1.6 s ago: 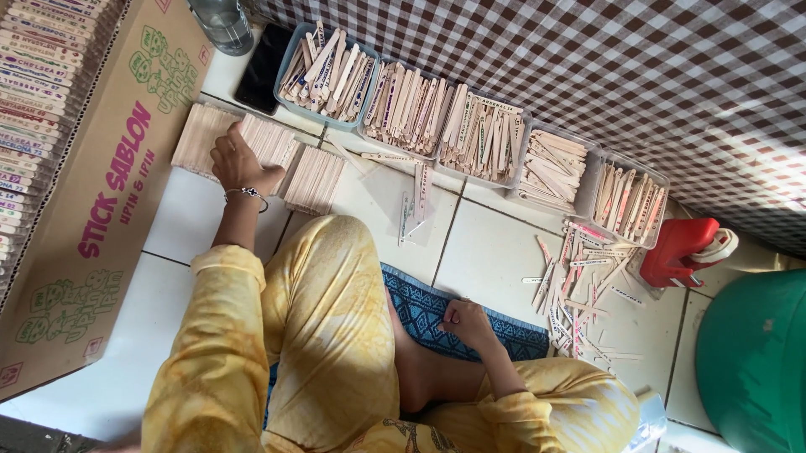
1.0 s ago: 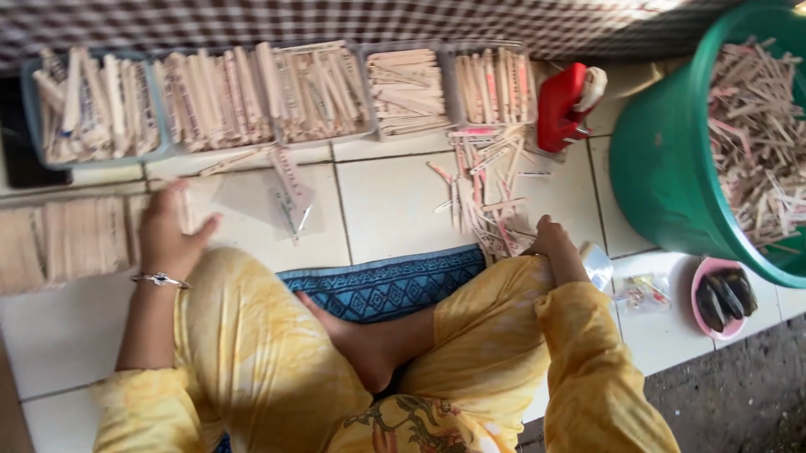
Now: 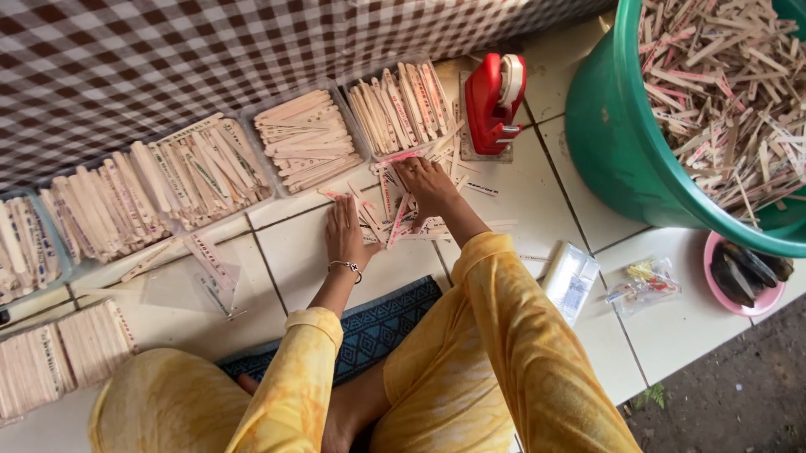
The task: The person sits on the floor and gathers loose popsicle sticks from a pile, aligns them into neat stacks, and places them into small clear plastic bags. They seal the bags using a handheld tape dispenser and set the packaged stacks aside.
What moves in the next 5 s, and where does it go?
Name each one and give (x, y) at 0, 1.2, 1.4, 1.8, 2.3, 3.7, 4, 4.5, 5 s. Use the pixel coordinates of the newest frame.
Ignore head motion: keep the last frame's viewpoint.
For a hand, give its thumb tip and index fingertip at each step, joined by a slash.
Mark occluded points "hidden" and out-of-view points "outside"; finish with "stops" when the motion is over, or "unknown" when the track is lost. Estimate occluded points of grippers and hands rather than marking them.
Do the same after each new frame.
handful of loose popsicle sticks: hidden (679, 123) (684, 120) (682, 117) (723, 68) (417, 205) (415, 207) (408, 213) (422, 197)
pile of loose popsicle sticks: (403, 201) (412, 204) (412, 204) (412, 204) (412, 204) (412, 204) (419, 211) (418, 216) (426, 204)
left hand: (382, 249)/(348, 197) (524, 315)/(526, 299) (524, 315)/(525, 302) (519, 313)/(524, 307) (520, 314)/(527, 309) (265, 309)/(225, 287) (313, 263)/(287, 234) (357, 274)/(349, 255) (331, 308)/(306, 282)
right hand: (417, 234)/(394, 165) (662, 158)/(688, 107) (657, 154)/(687, 97) (692, 142)/(688, 91) (755, 126)/(771, 71) (439, 221)/(464, 177) (414, 235)/(454, 183) (397, 256)/(425, 182) (436, 233)/(451, 186)

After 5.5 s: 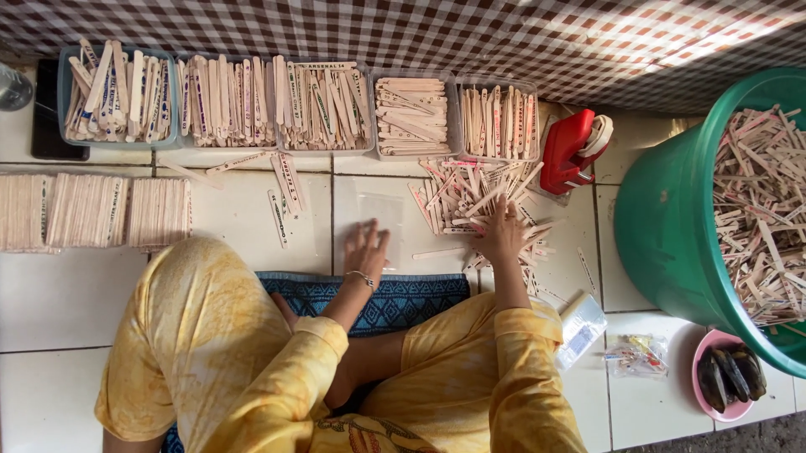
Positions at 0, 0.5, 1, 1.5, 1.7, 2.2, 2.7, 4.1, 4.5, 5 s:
bundle of popsicle sticks: hidden hidden (521, 197) (509, 201) (515, 205) hidden hidden (508, 200) (499, 211) (482, 207)
pile of loose popsicle sticks: (481, 211) (477, 211) (478, 215) (478, 215) (478, 215) (474, 212) (478, 219) (505, 218) stops
small clear plastic bag: (302, 208) (297, 189) (281, 224) stops
small clear plastic bag: (378, 226) (349, 213) (378, 219) (381, 223) (381, 223) (362, 212) stops
few printed popsicle sticks: (287, 185) (266, 178) (254, 175) stops
left hand: (386, 262)/(388, 233) (368, 242)/(352, 196) (402, 268)/(392, 206) (510, 246)/(500, 194) (508, 248)/(494, 176) (389, 242)/(377, 205) (441, 254)/(445, 235) (514, 242)/(501, 184) (501, 253)/(503, 207) (450, 251)/(452, 221)
right hand: (472, 244)/(504, 196) (484, 237)/(508, 214) (502, 230)/(542, 192) (483, 226)/(504, 209) (477, 215)/(492, 203) (450, 237)/(478, 179) (448, 247)/(477, 179) (478, 212)/(505, 198) (472, 214)/(506, 197) (472, 220)/(490, 201)

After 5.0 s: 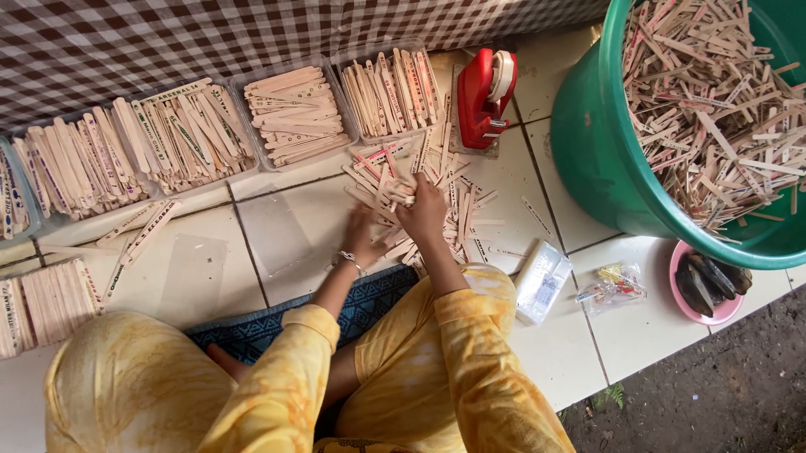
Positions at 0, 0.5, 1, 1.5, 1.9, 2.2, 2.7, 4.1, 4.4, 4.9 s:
bundle of popsicle sticks: (403, 189) (417, 189) (432, 188) (420, 195) (408, 172) (386, 165) (360, 171) (356, 171) (376, 226) (363, 226)
left hand: (387, 243)/(378, 212) (384, 278)/(372, 259) (431, 266)/(411, 193) (426, 215)/(426, 182) (415, 194)/(408, 183) (424, 170)/(414, 162) (382, 158)/(363, 150) (378, 184)/(371, 174) (395, 234)/(388, 215) (379, 216)/(376, 212)
right hand: (398, 205)/(409, 181) (396, 226)/(403, 180) (419, 204)/(433, 195) (422, 185)/(429, 169) (514, 185)/(499, 175) (412, 194)/(406, 179) (394, 211)/(398, 183) (421, 189)/(436, 160) (377, 216)/(377, 195) (346, 225)/(347, 202)

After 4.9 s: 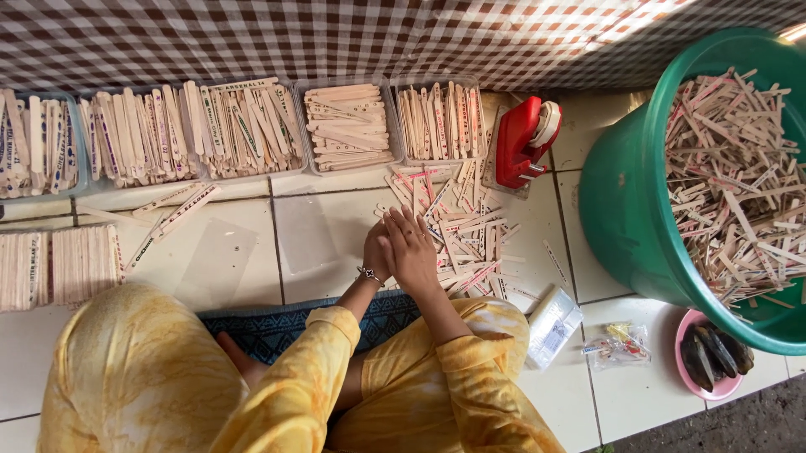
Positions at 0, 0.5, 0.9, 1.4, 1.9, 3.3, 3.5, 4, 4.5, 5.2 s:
bundle of popsicle sticks: (392, 239) (366, 221) (353, 237) (361, 268) (306, 322) (310, 310) stops
left hand: (407, 232)/(404, 228) (386, 215)/(372, 200) (374, 228)/(355, 215) (383, 264)/(373, 254) (326, 320)/(314, 314) (329, 307)/(317, 297) (325, 306)/(314, 296) (324, 304)/(312, 300) (320, 303)/(314, 298) (326, 304)/(316, 296)
right hand: (379, 236)/(384, 214) (411, 235)/(408, 214) (418, 251)/(414, 244) (376, 275)/(371, 264) (322, 327)/(328, 312) (322, 309)/(332, 299) (315, 315)/(327, 301) (315, 320)/(329, 300) (315, 322)/(332, 302) (320, 314)/(338, 291)

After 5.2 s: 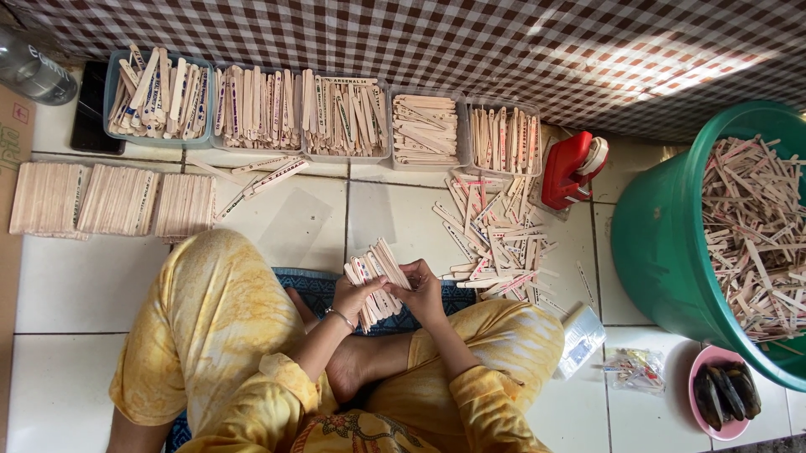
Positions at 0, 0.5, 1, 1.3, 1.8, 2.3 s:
left hand: (392, 278)/(380, 273) (393, 280)/(380, 273) (391, 279)/(378, 272) (391, 276)/(375, 272) (386, 273)/(369, 264) (373, 259)/(356, 245)

